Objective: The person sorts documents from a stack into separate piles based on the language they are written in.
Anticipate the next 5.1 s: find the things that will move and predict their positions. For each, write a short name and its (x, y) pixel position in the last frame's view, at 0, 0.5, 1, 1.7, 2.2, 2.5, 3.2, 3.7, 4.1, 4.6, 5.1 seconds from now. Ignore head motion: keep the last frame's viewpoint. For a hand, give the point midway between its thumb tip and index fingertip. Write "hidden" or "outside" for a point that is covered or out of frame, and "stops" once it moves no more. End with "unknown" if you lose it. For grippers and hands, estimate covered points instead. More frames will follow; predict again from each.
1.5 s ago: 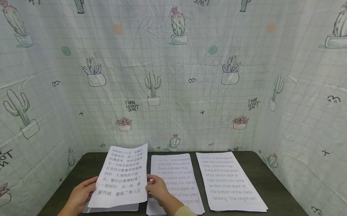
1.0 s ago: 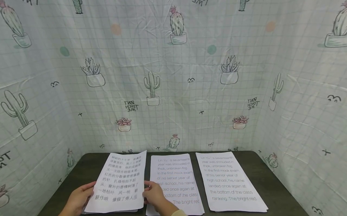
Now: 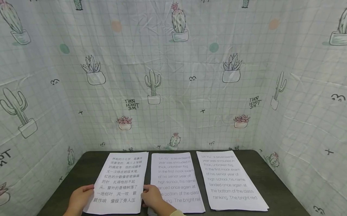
left hand: (101, 188) (102, 185) (114, 176) (143, 174) (153, 173) (155, 177) (156, 184) (158, 188) (158, 187) (158, 185) (158, 181)
right hand: (148, 190) (149, 186) (157, 180) (179, 174) (195, 172) (201, 177) (205, 186) (203, 191) (203, 190) (203, 188) (203, 184)

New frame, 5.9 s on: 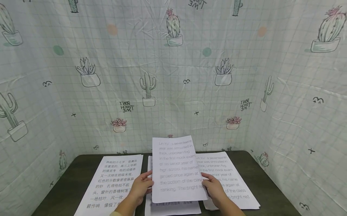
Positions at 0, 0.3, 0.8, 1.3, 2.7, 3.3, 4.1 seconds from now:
sheet with English text: (176, 167) (184, 166) (195, 166) (205, 165) (218, 176) stops
left hand: (159, 176) (167, 174) (178, 173) (189, 173) (205, 183) (209, 185) (203, 179)
right hand: (208, 177) (215, 177) (227, 177) (237, 177) (251, 185) (252, 186) (249, 177)

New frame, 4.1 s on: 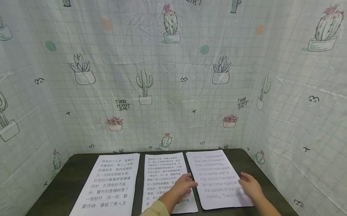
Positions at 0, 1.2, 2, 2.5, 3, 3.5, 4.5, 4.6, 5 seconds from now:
left hand: (200, 177) (145, 167) (146, 181) (149, 187) (152, 191) (151, 190) (152, 185) (152, 184) (153, 181)
right hand: (246, 175) (211, 168) (199, 181) (198, 188) (196, 189) (196, 188) (196, 187) (196, 187) (198, 184)

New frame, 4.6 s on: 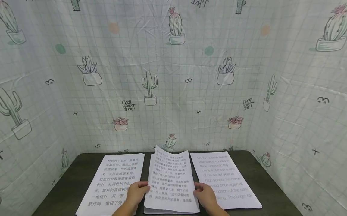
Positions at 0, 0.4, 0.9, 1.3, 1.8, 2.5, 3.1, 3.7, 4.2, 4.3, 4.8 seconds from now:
sheet with small dense Chinese text: (171, 178) (173, 176) (168, 169) (156, 167) (138, 168) (122, 171) (116, 176) (117, 182) stops
left hand: (156, 184) (157, 181) (152, 177) (137, 178) (119, 179) (103, 181) (97, 187) (96, 192) (96, 191) (94, 190) (96, 185)
right hand: (200, 188) (202, 185) (199, 180) (187, 178) (169, 177) (153, 178) (147, 186) (144, 191) (143, 193) (143, 192) (145, 185)

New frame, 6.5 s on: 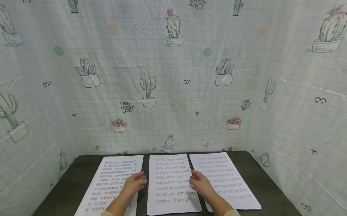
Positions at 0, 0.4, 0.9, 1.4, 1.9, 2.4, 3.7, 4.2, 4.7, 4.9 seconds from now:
sheet with English text: (171, 181) (171, 181) (171, 181) (172, 183) (171, 183) (171, 182) (177, 169) (192, 168) (204, 167) (209, 167)
left hand: (151, 175) (153, 179) (153, 187) (154, 193) (155, 193) (154, 190) (160, 179) (176, 177) (189, 177) (193, 176)
right hand: (196, 174) (201, 177) (202, 185) (202, 190) (199, 192) (199, 191) (208, 177) (224, 177) (237, 178) (242, 178)

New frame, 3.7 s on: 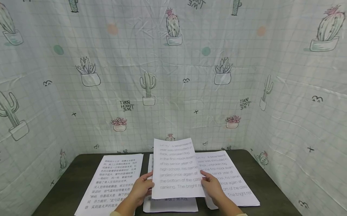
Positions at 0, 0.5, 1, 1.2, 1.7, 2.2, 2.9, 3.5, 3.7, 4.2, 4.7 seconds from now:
sheet with English text: (176, 167) (191, 166) (204, 165) (208, 165) (215, 168) (218, 174) (219, 177) stops
left hand: (160, 177) (176, 175) (188, 175) (193, 174) (200, 176) (206, 185) (208, 187) (195, 180) (186, 176) (165, 170) (150, 172)
right hand: (207, 175) (223, 175) (236, 176) (241, 176) (248, 178) (251, 182) (253, 183) (243, 176) (237, 174) (219, 170) (203, 172)

